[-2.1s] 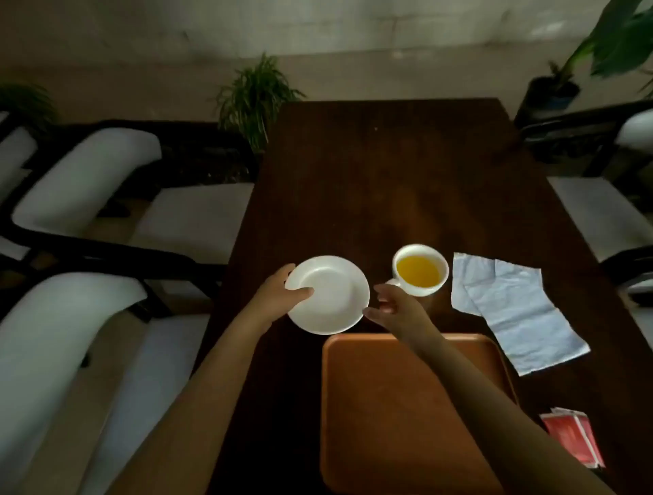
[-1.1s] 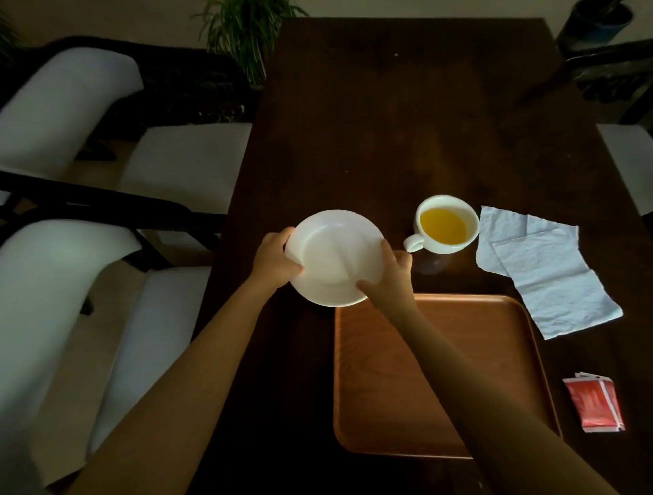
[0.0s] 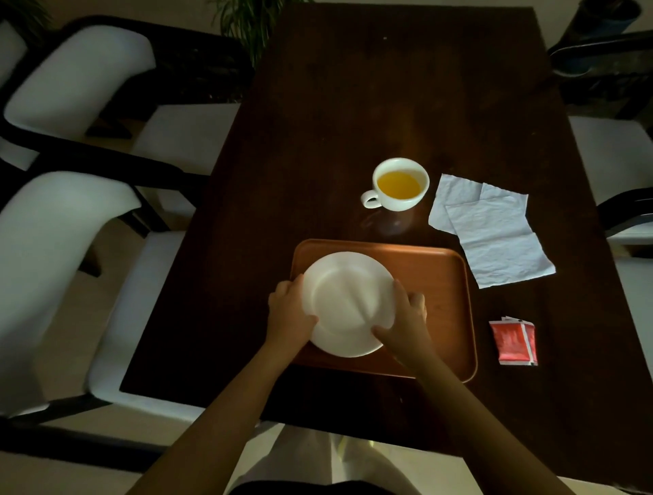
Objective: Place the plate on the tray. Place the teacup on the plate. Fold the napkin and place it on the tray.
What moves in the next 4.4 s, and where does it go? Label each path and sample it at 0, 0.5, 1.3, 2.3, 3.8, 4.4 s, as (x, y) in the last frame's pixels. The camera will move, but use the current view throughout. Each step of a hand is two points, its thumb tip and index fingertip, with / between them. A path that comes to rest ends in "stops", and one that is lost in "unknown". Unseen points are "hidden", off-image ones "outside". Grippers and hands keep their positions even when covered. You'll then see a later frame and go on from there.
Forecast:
white teacup with tea: (400, 185) (400, 185) (399, 184) (365, 274) (345, 288) (345, 288)
white paper napkin: (498, 240) (498, 240) hidden hidden (496, 241) (492, 223)
left hand: (313, 312)/(302, 276) (337, 281)/(306, 235) (392, 210)/(377, 171) (360, 307)/(350, 249) (499, 270)/(494, 247) (492, 236)/(491, 239)
right hand: (372, 325)/(392, 279) (394, 277)/(425, 236) (401, 212)/(417, 177) (365, 312)/(390, 261) (540, 281)/(537, 259) (546, 243)/(535, 232)

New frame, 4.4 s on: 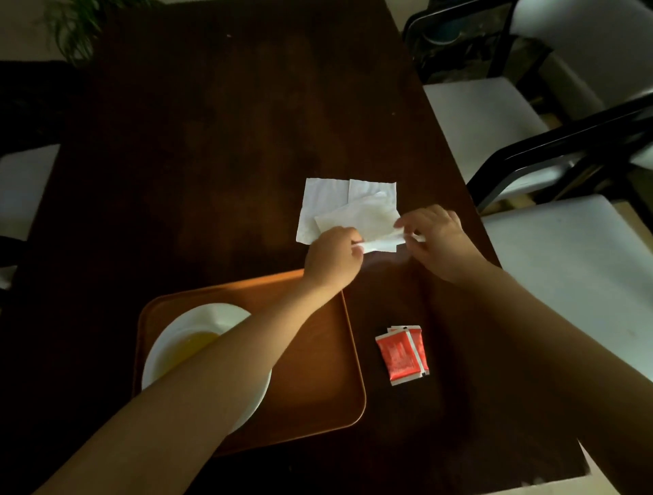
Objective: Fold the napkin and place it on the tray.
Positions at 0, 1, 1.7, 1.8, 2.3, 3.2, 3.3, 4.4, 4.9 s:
white paper napkin: (362, 223) (357, 216) (316, 291) (309, 310) (308, 333) (307, 325) stops
white paper napkin: (339, 197) (339, 197) (339, 197) (339, 197) (339, 197) (357, 213) (359, 215) (365, 233) (319, 322)
left hand: (356, 242)/(359, 243) (345, 235)/(346, 239) (298, 315)/(289, 314) (292, 338)/(284, 333) (294, 383)/(276, 352) (350, 225)/(342, 222) (349, 226)/(342, 222) (332, 246)/(327, 227) (302, 365)/(291, 337)
right hand: (409, 236)/(397, 227) (400, 226)/(391, 221) (331, 248)/(334, 244) (322, 267)/(324, 261) (316, 289)/(317, 277) (383, 253)/(382, 236) (383, 245)/(384, 233) (381, 199)/(382, 191) (315, 272)/(310, 268)

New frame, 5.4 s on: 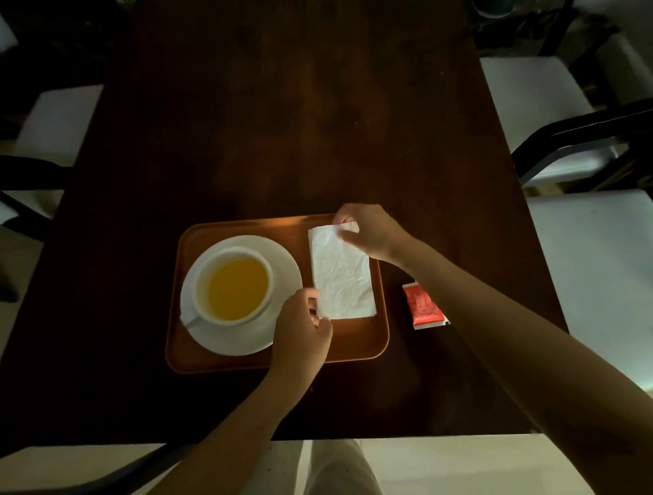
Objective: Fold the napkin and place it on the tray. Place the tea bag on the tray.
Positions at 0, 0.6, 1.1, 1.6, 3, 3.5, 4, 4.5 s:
red tea bag packets: (424, 306) (424, 306) (428, 297) (432, 297) (344, 337) (347, 335) stops
left hand: (330, 311)/(319, 287) (402, 291)/(398, 257) (423, 299)/(432, 269) (429, 287)/(431, 274) (312, 337)/(323, 318) (316, 342)/(323, 321) (344, 292)/(341, 261) (336, 291)/(335, 265)
right hand: (338, 228)/(334, 224) (432, 269)/(431, 240) (414, 311)/(454, 286) (420, 306)/(446, 282) (340, 358)/(337, 312) (347, 346)/(346, 301) (351, 263)/(345, 232) (344, 267)/(334, 236)

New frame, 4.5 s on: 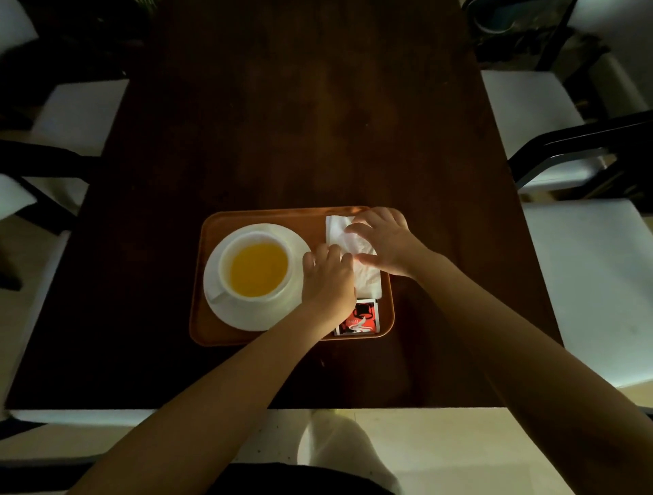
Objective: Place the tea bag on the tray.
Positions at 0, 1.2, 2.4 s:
left hand: (347, 276)/(347, 252) (303, 327)/(286, 285) (208, 287)/(203, 259)
right hand: (354, 255)/(345, 227) (344, 282)/(337, 252) (282, 294)/(289, 241)

